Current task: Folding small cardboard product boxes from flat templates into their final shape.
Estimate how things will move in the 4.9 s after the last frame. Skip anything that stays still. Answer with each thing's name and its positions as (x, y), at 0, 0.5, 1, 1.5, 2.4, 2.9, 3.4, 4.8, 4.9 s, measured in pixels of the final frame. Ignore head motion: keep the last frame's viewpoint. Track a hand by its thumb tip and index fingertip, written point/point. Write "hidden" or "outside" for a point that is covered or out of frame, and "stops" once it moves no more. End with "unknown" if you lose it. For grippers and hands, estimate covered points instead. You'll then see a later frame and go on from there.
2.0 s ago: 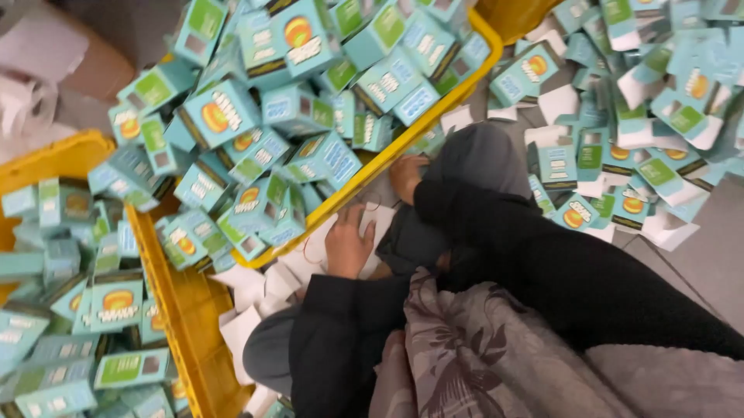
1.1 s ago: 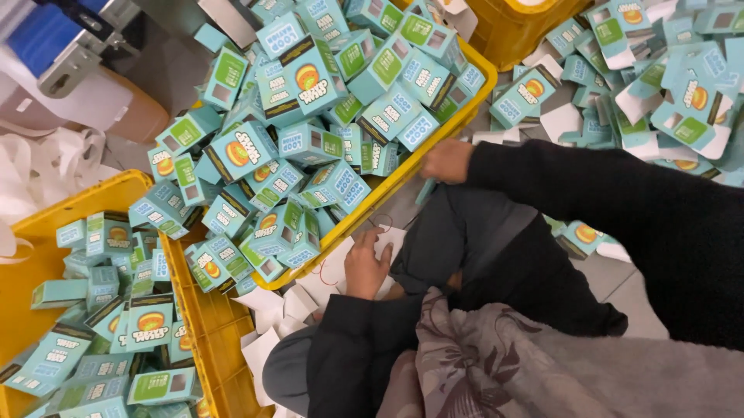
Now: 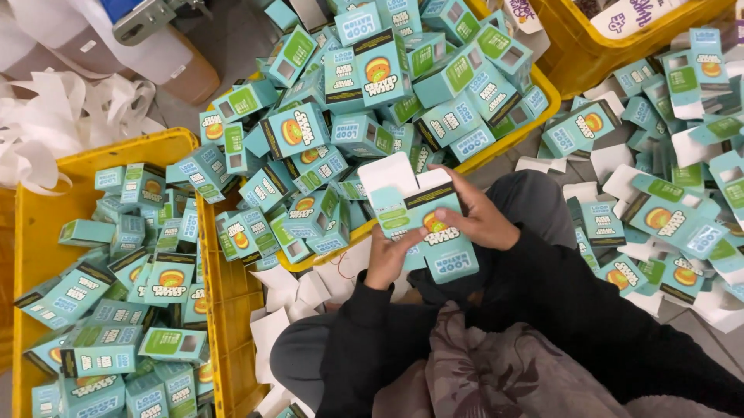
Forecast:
teal cardboard product box: (425, 221) (435, 233) (435, 248) (427, 228) (424, 231) (424, 227) (422, 228) (364, 211) (361, 213)
left hand: (428, 230)/(422, 221) (430, 224)/(406, 188) (416, 224)/(420, 217) (456, 247)/(382, 189) (450, 246)/(388, 188) (448, 244)/(395, 190) (447, 236)/(389, 190) (342, 202)/(334, 195) (336, 202)/(346, 198)
right hand: (433, 213)/(429, 168) (436, 208)/(426, 183) (429, 212)/(439, 214) (426, 205)/(440, 152) (434, 197)/(425, 189) (431, 196)/(427, 189) (432, 216)/(420, 190) (418, 228)/(415, 222) (415, 246)/(410, 235)

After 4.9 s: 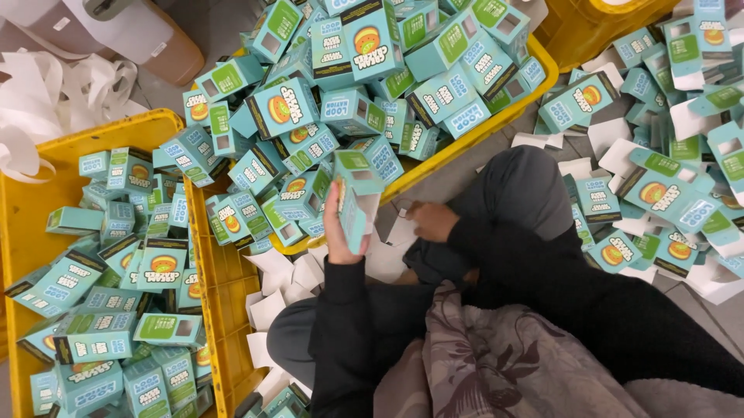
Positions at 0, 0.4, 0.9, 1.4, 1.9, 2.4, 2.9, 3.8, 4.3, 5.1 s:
teal cardboard product box: (357, 197) (371, 200) (372, 196) (371, 197) (369, 201) (411, 230) (411, 220) (429, 184) (402, 187) (420, 193)
white cardboard insert: hidden hidden hidden hidden (441, 187) (448, 186) (452, 184) (452, 230) (469, 206) (534, 187)
left hand: (330, 187)/(341, 182) (354, 185)/(381, 183) (354, 186)/(384, 181) (354, 187)/(381, 182) (352, 182)/(370, 179) (399, 217)/(409, 200) (399, 200)/(418, 198) (394, 203)/(370, 167) (420, 202)/(385, 180) (434, 206)/(407, 178)
right hand: (413, 229)/(408, 218) (404, 237)/(397, 220) (405, 246)/(410, 233) (402, 245)/(411, 245) (471, 178)/(468, 181) (473, 165)/(468, 158) (455, 168)/(449, 165) (446, 231)/(440, 177) (470, 226)/(468, 160) (531, 198)/(542, 169)

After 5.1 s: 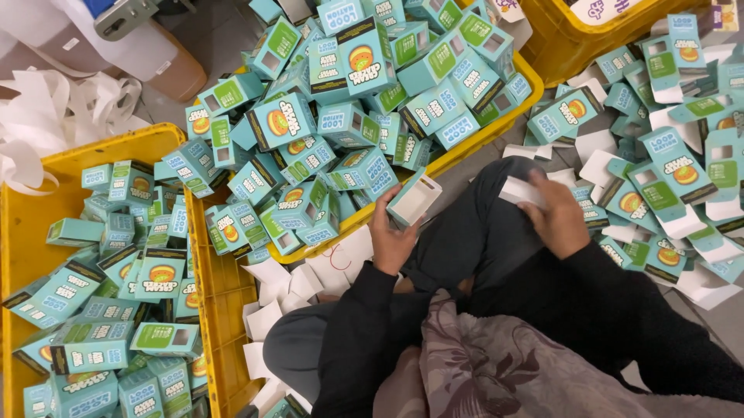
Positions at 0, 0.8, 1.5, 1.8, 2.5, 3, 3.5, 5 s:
teal cardboard product box: (413, 199) (415, 198) (418, 200) (421, 203) (425, 216) (419, 222) (414, 224) (413, 219)
left hand: (426, 212)/(399, 185) (416, 212)/(404, 188) (418, 206)/(398, 186) (422, 209)/(405, 189) (443, 238)/(398, 195) (441, 235)/(407, 206) (448, 241)/(400, 207) (442, 236)/(385, 201)
right hand: (520, 203)/(529, 175) (429, 210)/(419, 205) (423, 204)/(441, 221) (425, 204)/(444, 225) (444, 215)/(432, 184) (428, 221)/(434, 209) (422, 224)/(427, 214) (423, 223)/(415, 213)

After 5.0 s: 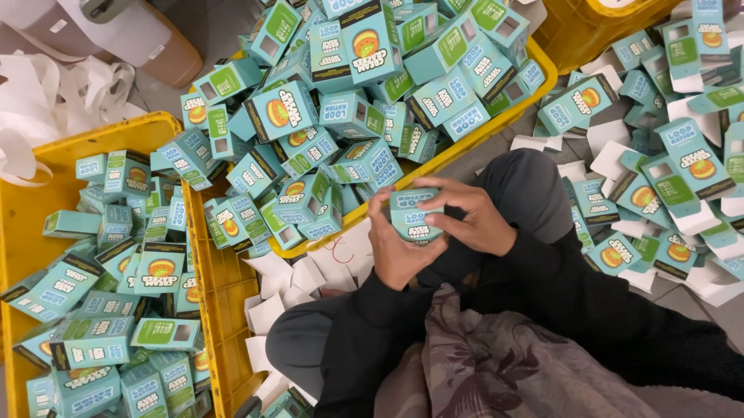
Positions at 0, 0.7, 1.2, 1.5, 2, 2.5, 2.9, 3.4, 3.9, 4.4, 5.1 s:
teal cardboard product box: (416, 215) (388, 239) (22, 280) (92, 237) (160, 183) stops
teal cardboard product box: (578, 104) (578, 104) (578, 104) (578, 104) (576, 105) (609, 96) (506, 203) (441, 203) (446, 222) (446, 225) (449, 208)
left hand: (445, 230)/(387, 194) (394, 232)/(381, 208) (47, 275)/outside (190, 231)/(121, 248) (426, 240)/(428, 237) (439, 234)/(435, 227) (463, 225)/(450, 178) (453, 212)/(399, 173) (459, 215)/(429, 188) (455, 224)/(433, 193) (472, 235)/(407, 173)
right hand: (426, 218)/(418, 207) (440, 218)/(432, 202) (440, 224)/(428, 210) (517, 157)/(516, 143) (559, 129)/(540, 97) (603, 119)/(638, 50) (551, 186)/(501, 129) (448, 202)/(457, 146) (448, 198)/(443, 186) (449, 206)/(468, 154) (454, 176)/(450, 173)

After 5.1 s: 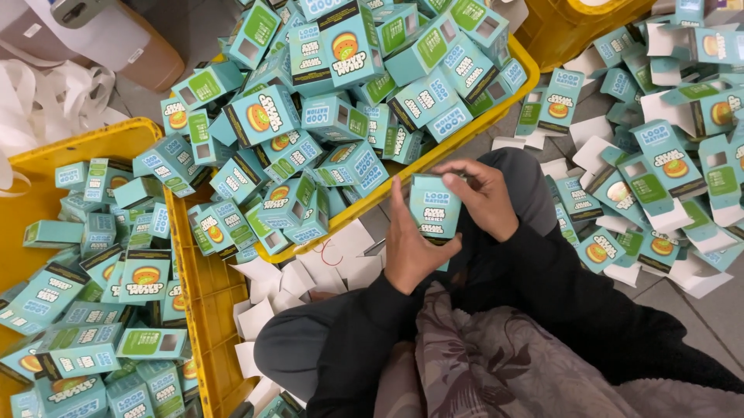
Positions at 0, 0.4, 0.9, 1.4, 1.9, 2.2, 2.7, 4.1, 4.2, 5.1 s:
teal cardboard product box: (435, 209) (435, 209) (433, 209) (431, 211) (467, 207) (430, 189) (356, 178) (370, 181) (374, 181) (390, 183)
left hand: (460, 234)/(393, 175) (458, 235)/(394, 176) (452, 233)/(400, 178) (454, 233)/(410, 176) (448, 227)/(432, 175) (444, 218)/(409, 181) (392, 202)/(352, 174) (390, 201)/(357, 178) (392, 203)/(359, 178) (412, 207)/(361, 178)
right hand: (440, 176)/(436, 173) (442, 177)/(438, 173) (441, 185)/(437, 178) (436, 202)/(429, 181) (488, 230)/(458, 167) (469, 171)/(453, 166) (423, 212)/(422, 190) (518, 180)/(505, 172) (512, 196)/(512, 185) (509, 190)/(518, 152)

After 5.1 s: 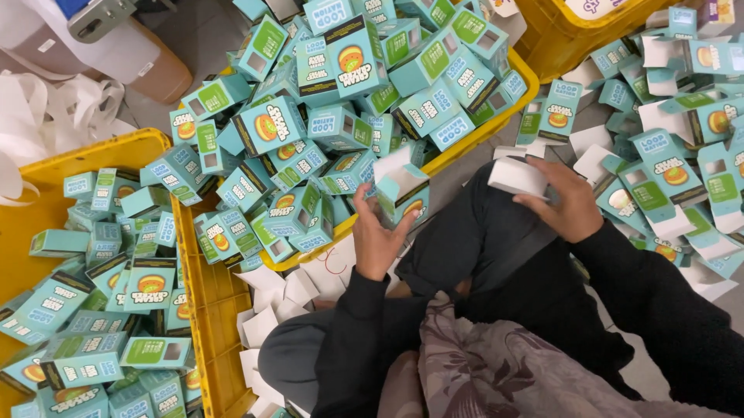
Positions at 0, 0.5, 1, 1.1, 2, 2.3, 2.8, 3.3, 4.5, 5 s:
teal cardboard product box: (400, 189) (407, 201) (415, 198) (419, 198) (421, 195) (425, 196) (430, 196) (432, 196) (433, 217) (432, 223)
white cardboard insert: (517, 178) (449, 185) (450, 185) (457, 180) (446, 206) hidden hidden hidden hidden hidden
left hand: (420, 213)/(370, 184) (418, 223)/(412, 190) (426, 221)/(409, 206) (426, 220)/(411, 208) (416, 208)/(418, 217) (420, 204)/(425, 212) (429, 212)/(438, 211) (436, 215)/(445, 213) (454, 246)/(399, 199) (458, 243)/(387, 194)
right hand: (518, 196)/(527, 158) (458, 192)/(441, 176) (463, 187)/(445, 182) (470, 180)/(451, 179) (454, 207)/(424, 207) (432, 209)/(438, 213) (447, 196)/(457, 217) (447, 201)/(458, 217) (444, 215)/(460, 211) (447, 196)/(440, 182)

